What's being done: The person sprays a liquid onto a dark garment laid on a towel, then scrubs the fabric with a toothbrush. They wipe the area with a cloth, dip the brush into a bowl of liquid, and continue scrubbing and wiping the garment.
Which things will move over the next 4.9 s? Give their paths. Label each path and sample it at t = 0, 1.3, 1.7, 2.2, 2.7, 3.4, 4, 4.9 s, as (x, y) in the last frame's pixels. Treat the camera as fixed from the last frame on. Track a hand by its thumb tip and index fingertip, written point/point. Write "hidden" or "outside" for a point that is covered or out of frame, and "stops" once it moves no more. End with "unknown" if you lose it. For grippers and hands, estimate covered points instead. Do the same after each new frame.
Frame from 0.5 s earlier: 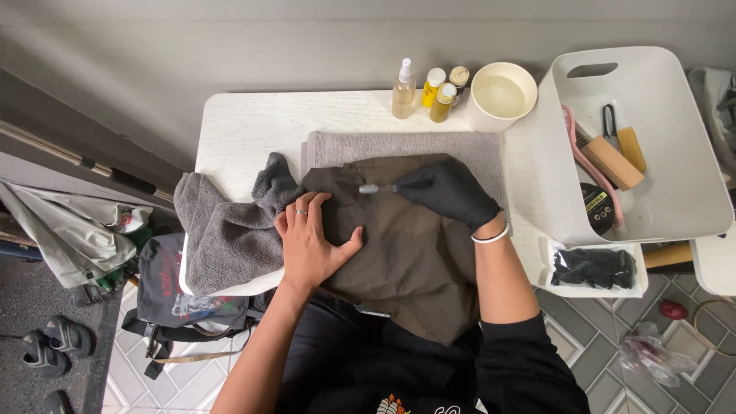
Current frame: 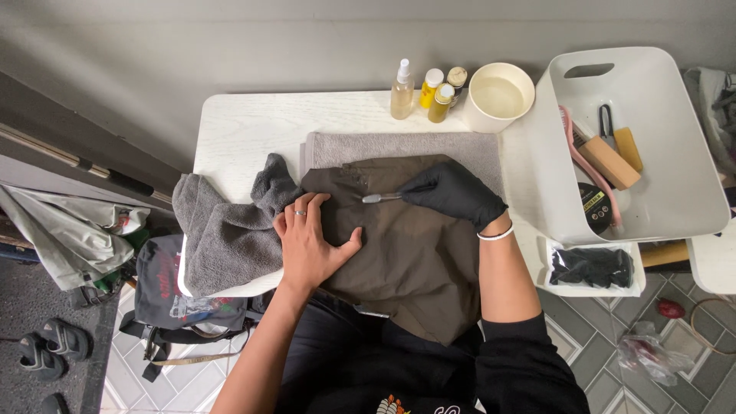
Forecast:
toothbrush: (386, 197) (369, 180) (366, 179) (366, 182) (389, 199) (394, 141) stops
dark gray wiping cloth: (232, 233) (232, 233) (232, 233) (232, 233) (232, 233) (232, 233) (265, 217) (261, 216)
left hand: (359, 232)/(327, 198) (359, 231)/(329, 198) (359, 232)/(329, 198) (359, 233)/(328, 197) (359, 233)/(328, 198) (302, 198)/(261, 172) (374, 211)/(380, 189) (343, 181)/(357, 157)
right hand: (398, 193)/(396, 183) (381, 177)/(379, 173) (372, 170)/(371, 169) (379, 179)/(375, 172) (403, 196)/(401, 187) (409, 152)/(410, 144) stops

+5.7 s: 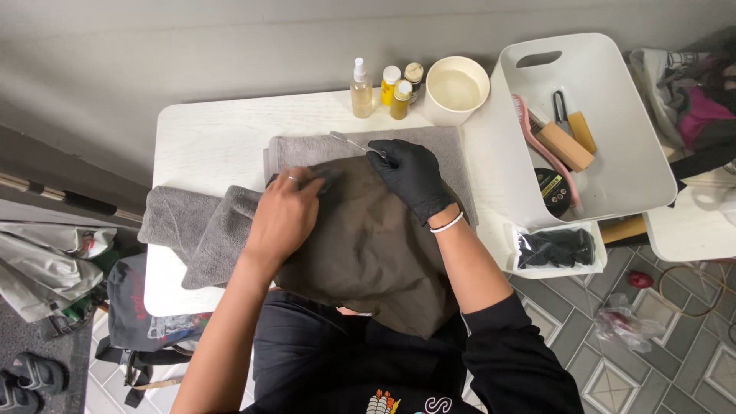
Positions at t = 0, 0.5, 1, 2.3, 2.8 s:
toothbrush: (357, 145) (365, 127) (455, 86) (354, 189) (344, 194)
dark gray wiping cloth: (219, 230) (202, 233) stops
left hand: (312, 193)/(323, 185) (269, 179)/(243, 171) (349, 209)/(322, 171) (324, 198)/(318, 170) (327, 201)/(317, 171)
right hand: (371, 149)/(372, 143) (384, 141)/(377, 139) (463, 109)/(464, 90) (366, 212)/(360, 190) (358, 216)/(349, 198)

